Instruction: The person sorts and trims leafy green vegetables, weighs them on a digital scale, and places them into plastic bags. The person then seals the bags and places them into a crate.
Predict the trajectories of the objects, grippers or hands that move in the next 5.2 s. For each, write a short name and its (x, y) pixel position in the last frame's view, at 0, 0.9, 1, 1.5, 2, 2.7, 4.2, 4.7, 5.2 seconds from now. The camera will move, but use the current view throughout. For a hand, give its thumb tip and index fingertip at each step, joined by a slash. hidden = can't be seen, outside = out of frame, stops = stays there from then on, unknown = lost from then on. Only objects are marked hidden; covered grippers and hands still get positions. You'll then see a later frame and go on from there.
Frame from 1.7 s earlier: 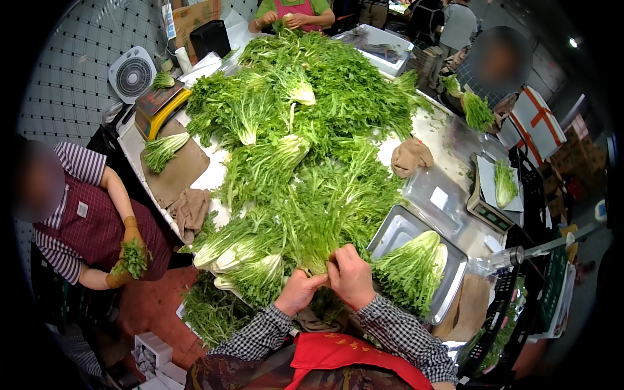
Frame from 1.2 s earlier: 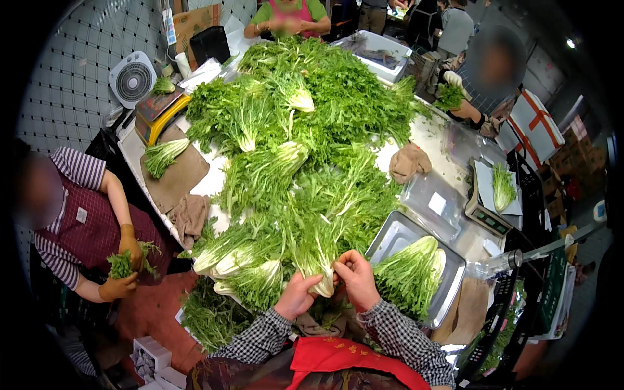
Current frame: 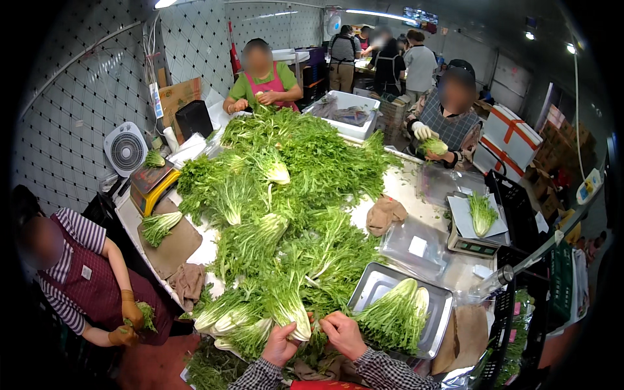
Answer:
head of frisée lettuce: (290, 305) (341, 282) (404, 258) (457, 277) (446, 282) (444, 292) (450, 326) (420, 309) (363, 322)
left hand: (294, 322)/(301, 311) (253, 299)/(274, 292) (222, 290)/(242, 279) (224, 296)/(241, 287) (201, 304)/(214, 295) (141, 299)/(148, 285) (366, 356)/(372, 359) (365, 359)/(370, 357) (363, 356)/(377, 342)
right hand: (321, 324)/(322, 322) (352, 316)/(345, 315) (408, 294)/(399, 291) (455, 298)/(448, 294) (449, 301)/(438, 301) (448, 313)/(436, 315) (425, 354)/(419, 351) (409, 340)/(403, 335) (371, 358)/(369, 354)

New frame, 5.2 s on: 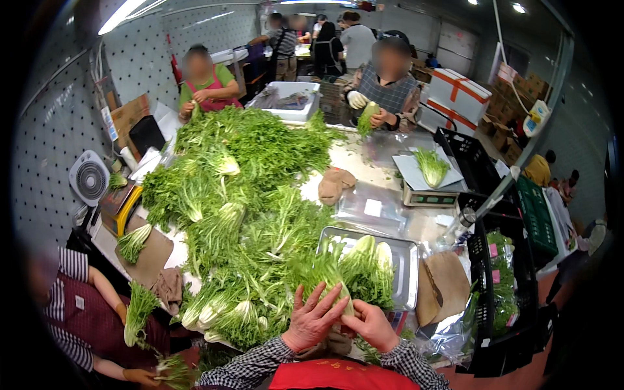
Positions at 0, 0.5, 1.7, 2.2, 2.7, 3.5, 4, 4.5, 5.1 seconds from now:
head of frisée lettuce: (327, 281) (285, 289) (256, 316) (273, 332) (271, 337) (276, 330) (297, 319) (328, 292) (378, 288)
brown wiping cloth: (333, 344) (333, 344) (317, 343) (305, 312) (293, 312) (311, 328) (332, 343) stops
left hand: (337, 315)/(345, 299) (279, 282)/(283, 261) (250, 299)/(257, 291) (276, 313)/(286, 313) (281, 318)/(289, 320) (276, 316)/(289, 304) (299, 314)/(304, 286) (309, 319)/(307, 306) (331, 337)/(335, 341)
right hand: (343, 314)/(342, 313) (351, 305)/(342, 303) (323, 342)/(322, 325) (311, 320)/(316, 314) (294, 311)/(299, 307) (305, 319)/(310, 316) (306, 298)/(305, 292) (356, 273)/(351, 269) (396, 263)/(392, 257)

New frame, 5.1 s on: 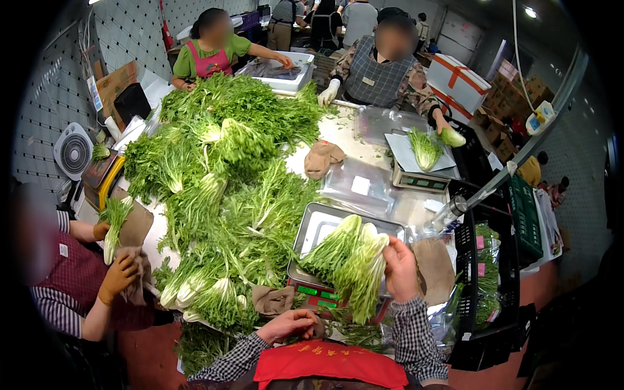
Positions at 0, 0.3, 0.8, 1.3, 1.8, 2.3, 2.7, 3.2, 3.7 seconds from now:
head of frisée lettuce: (364, 273) (361, 251) stops
left hand: (311, 320)/(315, 324) (308, 317)/(313, 319) (308, 315)/(313, 318) (307, 314)/(310, 317) (311, 295)/(314, 296) (371, 263)/(377, 248) (352, 262)/(362, 248) (349, 260)/(360, 248) (345, 257)/(358, 244)
right hand: (384, 247)/(379, 240) (371, 226)/(377, 219) (389, 246)/(386, 244) (383, 253)/(379, 251) (379, 257)/(377, 254) (366, 260)/(367, 259) (382, 251)/(381, 252) (397, 235)/(395, 236) (371, 243)/(370, 245)

